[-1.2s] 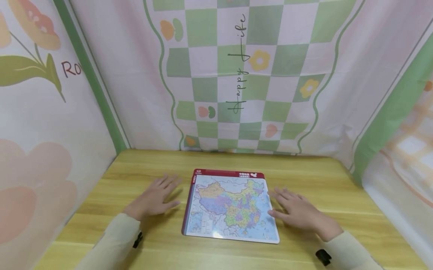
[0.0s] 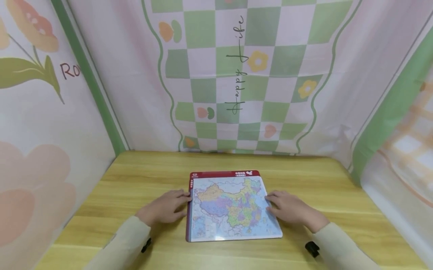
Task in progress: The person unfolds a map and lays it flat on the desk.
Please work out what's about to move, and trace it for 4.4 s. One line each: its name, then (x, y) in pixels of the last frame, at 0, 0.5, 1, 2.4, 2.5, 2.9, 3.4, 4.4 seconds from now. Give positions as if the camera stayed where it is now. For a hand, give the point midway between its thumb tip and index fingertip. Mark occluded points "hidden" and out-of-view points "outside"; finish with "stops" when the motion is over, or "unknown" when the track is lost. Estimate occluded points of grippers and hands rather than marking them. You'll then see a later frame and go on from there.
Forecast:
left hand: (198, 206) (203, 213) (206, 218) (213, 222) (212, 220) (207, 206) (203, 200) (203, 201)
right hand: (274, 203) (271, 193) (268, 186) (261, 178) (263, 180) (272, 192) (279, 201) (280, 199)

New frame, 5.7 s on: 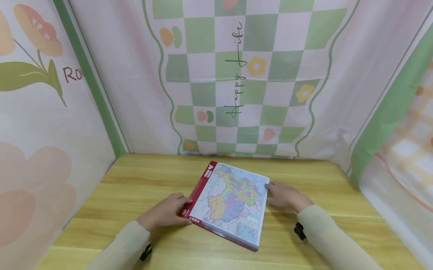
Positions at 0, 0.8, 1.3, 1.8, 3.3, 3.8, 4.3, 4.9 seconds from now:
left hand: (202, 211) (200, 215) (200, 198) (203, 190) (202, 201) (201, 193) stops
right hand: (274, 191) (273, 190) (270, 205) (270, 210) (268, 204) (269, 200) (270, 195) (270, 195)

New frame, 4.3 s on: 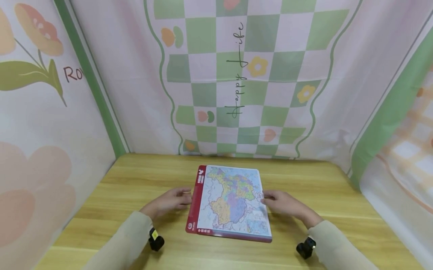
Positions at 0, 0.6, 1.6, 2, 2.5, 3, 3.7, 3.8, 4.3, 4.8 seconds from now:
folding map of China with red border: (229, 202) (229, 201) (229, 201) (229, 200) (231, 197) (232, 195) (234, 192) stops
left hand: (200, 193) (201, 193) (203, 194) (202, 194) (202, 194) (199, 193) (191, 190) (190, 190) (182, 189) (174, 187)
right hand: (271, 196) (270, 195) (271, 193) (271, 191) (273, 185) (277, 182) (287, 177) (289, 176) (296, 174) (303, 175)

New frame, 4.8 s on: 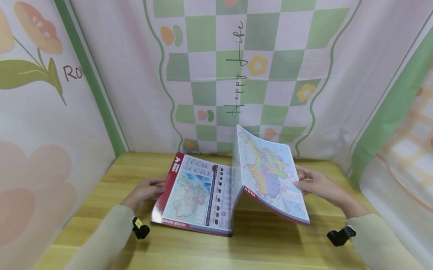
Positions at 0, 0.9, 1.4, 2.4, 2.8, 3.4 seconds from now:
folding map of China with red border: (234, 188) (234, 188) (233, 190) (227, 199) stops
left hand: (174, 185) (159, 183) (151, 182) (137, 182) (137, 185) (136, 189)
right hand: (303, 173) (314, 179) (319, 184) (329, 194) (327, 196) (328, 199)

